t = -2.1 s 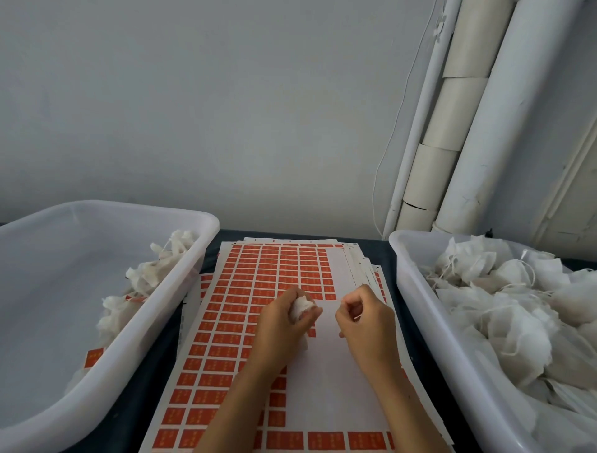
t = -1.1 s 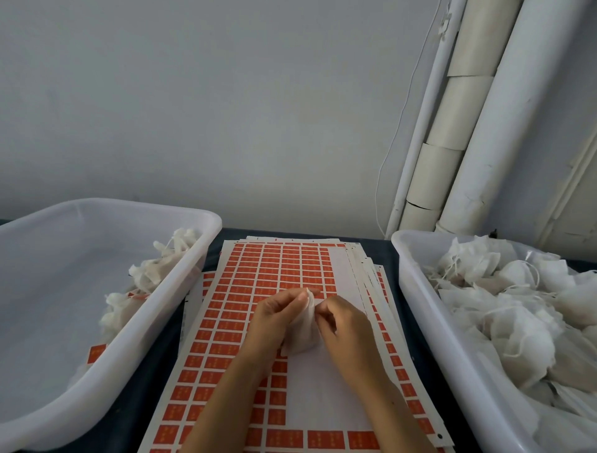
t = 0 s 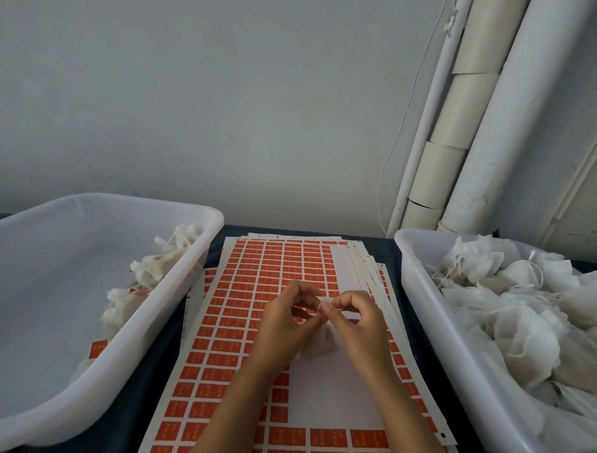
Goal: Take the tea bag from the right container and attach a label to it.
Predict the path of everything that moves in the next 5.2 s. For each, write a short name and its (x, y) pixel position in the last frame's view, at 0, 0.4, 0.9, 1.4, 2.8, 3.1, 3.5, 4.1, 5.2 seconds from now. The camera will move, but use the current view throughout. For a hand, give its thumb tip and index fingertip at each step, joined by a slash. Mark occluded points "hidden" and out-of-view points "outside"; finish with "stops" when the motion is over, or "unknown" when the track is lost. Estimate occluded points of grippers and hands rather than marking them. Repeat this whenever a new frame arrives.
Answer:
white drawstring tea bag: (319, 338) (320, 337) (318, 338) (319, 343) (312, 342) (312, 344) (312, 340) (305, 338) (290, 329)
left hand: (328, 311)/(323, 293) (327, 311)/(322, 291) (317, 310)/(318, 297) (316, 314)/(316, 303) (317, 306)/(324, 319) (319, 308)/(324, 319) (323, 306)/(320, 316) (318, 303)/(315, 315) (286, 292)/(294, 303)
right hand: (322, 302)/(329, 304) (335, 293)/(330, 291) (317, 308)/(320, 303) (317, 312)/(318, 311) (318, 309)/(319, 288) (317, 315)/(319, 311) (326, 312)/(336, 314) (337, 307)/(345, 310) (307, 328)/(303, 311)

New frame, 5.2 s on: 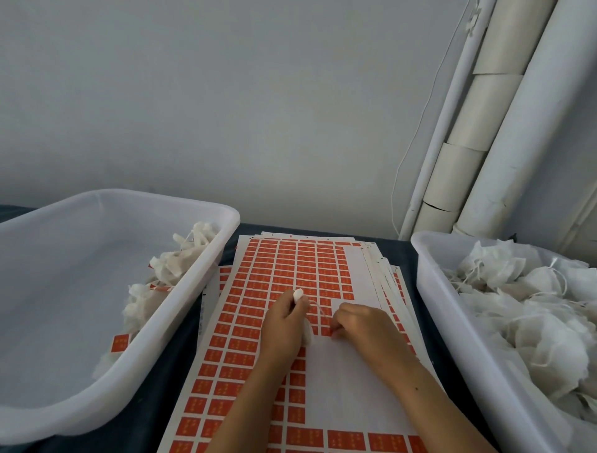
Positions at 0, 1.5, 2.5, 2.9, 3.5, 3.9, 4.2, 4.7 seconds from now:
white drawstring tea bag: (306, 329) (308, 330) (307, 333) (306, 332) (306, 335) (311, 339) (317, 345) (319, 350)
red sticker label: (326, 331) (326, 331) (320, 324) (325, 323) (352, 276) (361, 281) (365, 281) (356, 287)
left hand: (302, 292)/(310, 304) (303, 292)/(311, 300) (298, 294)/(307, 301) (298, 295)/(306, 306) (306, 291)/(305, 289) (317, 295)/(326, 297) (326, 300)/(336, 287) (328, 304)/(339, 292)
right hand: (323, 328)/(319, 311) (334, 351)/(331, 326) (313, 324)/(313, 306) (314, 309)/(322, 311) (358, 281)/(362, 277) (371, 281)/(371, 280) (380, 280)/(377, 278) (367, 283)/(365, 282)

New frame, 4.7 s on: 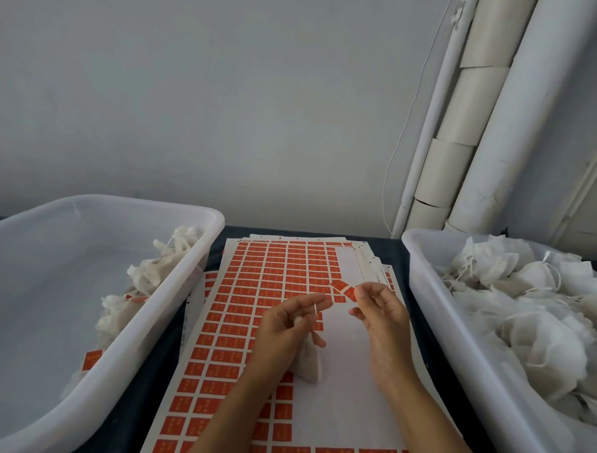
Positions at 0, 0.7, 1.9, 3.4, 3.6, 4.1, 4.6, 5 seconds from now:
red sticker label: (345, 290) (319, 312) (315, 316) (334, 320) (327, 312) (327, 310) (331, 315) (331, 318)
left hand: (316, 309)/(327, 296) (326, 321)/(333, 292) (324, 314)/(326, 282) (330, 318)/(339, 333) (325, 317)/(326, 329) (326, 317)/(330, 328) (326, 321)/(330, 328) (326, 323)/(329, 328)
right hand: (356, 286)/(354, 285) (325, 303)/(328, 303) (318, 305)/(337, 277) (335, 313)/(338, 309) (341, 304)/(346, 298) (332, 318)/(335, 312) (333, 308)/(335, 308) (332, 309)/(335, 309)

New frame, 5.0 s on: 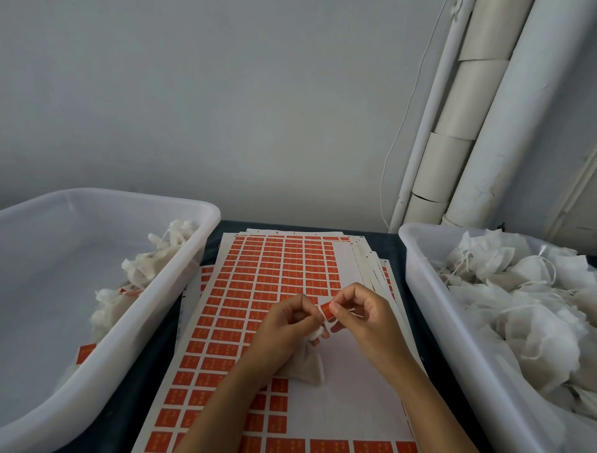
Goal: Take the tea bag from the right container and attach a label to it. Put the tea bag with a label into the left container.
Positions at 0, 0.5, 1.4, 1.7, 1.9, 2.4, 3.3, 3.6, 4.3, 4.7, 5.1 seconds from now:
white drawstring tea bag: (304, 361) (304, 360) (305, 362) (306, 364) (308, 367) (309, 368) (311, 350) (262, 263) (173, 252) (132, 274) (132, 274)
left hand: (322, 316)/(325, 322) (320, 314)/(326, 320) (320, 308)/(332, 323) (326, 313)/(334, 330) (323, 309)/(334, 330) (325, 304)/(328, 331) (308, 366)/(313, 345) (270, 276)/(260, 261) (153, 259)/(145, 243) (286, 244)/(281, 234) (386, 252)/(391, 241)
right hand: (328, 303)/(331, 303) (326, 303)/(330, 303) (318, 305)/(325, 299) (319, 303)/(324, 315) (322, 302)/(324, 320) (321, 301)/(319, 316) (306, 372)/(306, 329) (268, 270)/(276, 251) (183, 235)/(156, 229) (357, 213)/(337, 210) (469, 245)/(458, 250)

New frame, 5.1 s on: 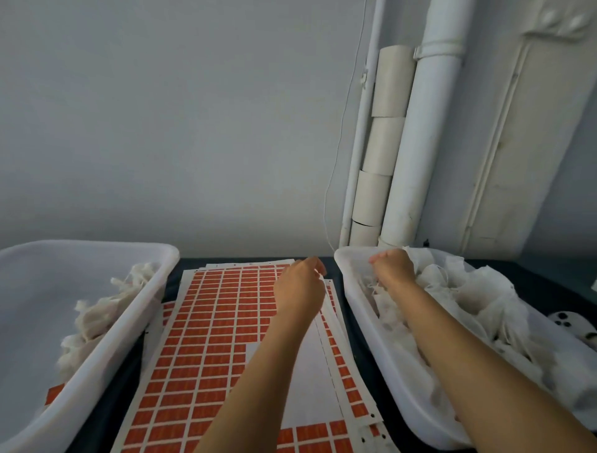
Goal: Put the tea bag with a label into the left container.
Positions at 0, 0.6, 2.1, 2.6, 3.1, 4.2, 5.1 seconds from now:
white drawstring tea bag: hidden hidden (256, 330) (252, 337) (258, 340) (262, 346) (264, 349)
left hand: (316, 274)/(321, 264) (338, 281)/(340, 271) (271, 313)/(271, 318) (255, 305)/(258, 318) (258, 309)/(273, 307) (266, 323)/(256, 311) (271, 324)/(267, 306)
right hand: (380, 261)/(374, 266) (384, 275)/(380, 277) (266, 317)/(267, 318) (281, 312)/(284, 317) (262, 318)/(265, 310) (262, 324)/(266, 321) (267, 314)/(266, 317)

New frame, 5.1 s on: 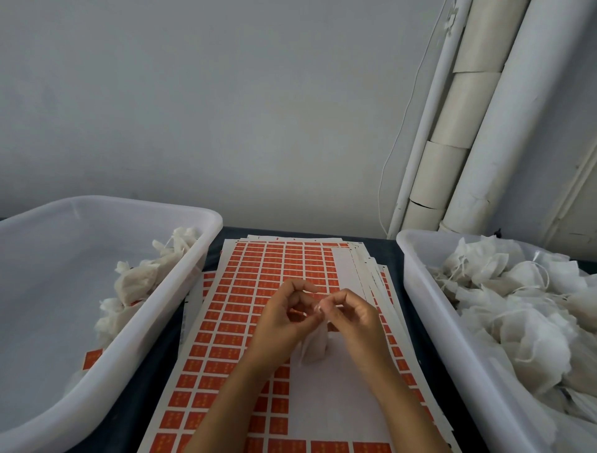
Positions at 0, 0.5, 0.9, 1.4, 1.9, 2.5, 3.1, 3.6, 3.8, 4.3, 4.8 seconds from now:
white drawstring tea bag: (314, 340) (313, 339) (313, 341) (322, 337) (311, 339) (295, 335) (284, 329) (283, 329) (285, 329) (284, 330) (279, 328)
left hand: (325, 312)/(320, 291) (317, 312)/(320, 302) (315, 313)/(315, 305) (323, 317)/(325, 309) (323, 311)/(324, 311) (308, 304)/(308, 315) (286, 299)/(289, 311) (284, 297)/(286, 309) (284, 297)/(287, 308) (282, 297)/(285, 308) (278, 293)/(285, 300)
right hand: (320, 300)/(319, 304) (317, 306)/(318, 302) (314, 314)/(316, 309) (325, 303)/(327, 301) (319, 314)/(320, 309) (325, 309)/(335, 309) (310, 325)/(307, 310) (311, 327)/(304, 305) (311, 329)/(300, 306) (315, 343)/(309, 321) (305, 295)/(300, 304)

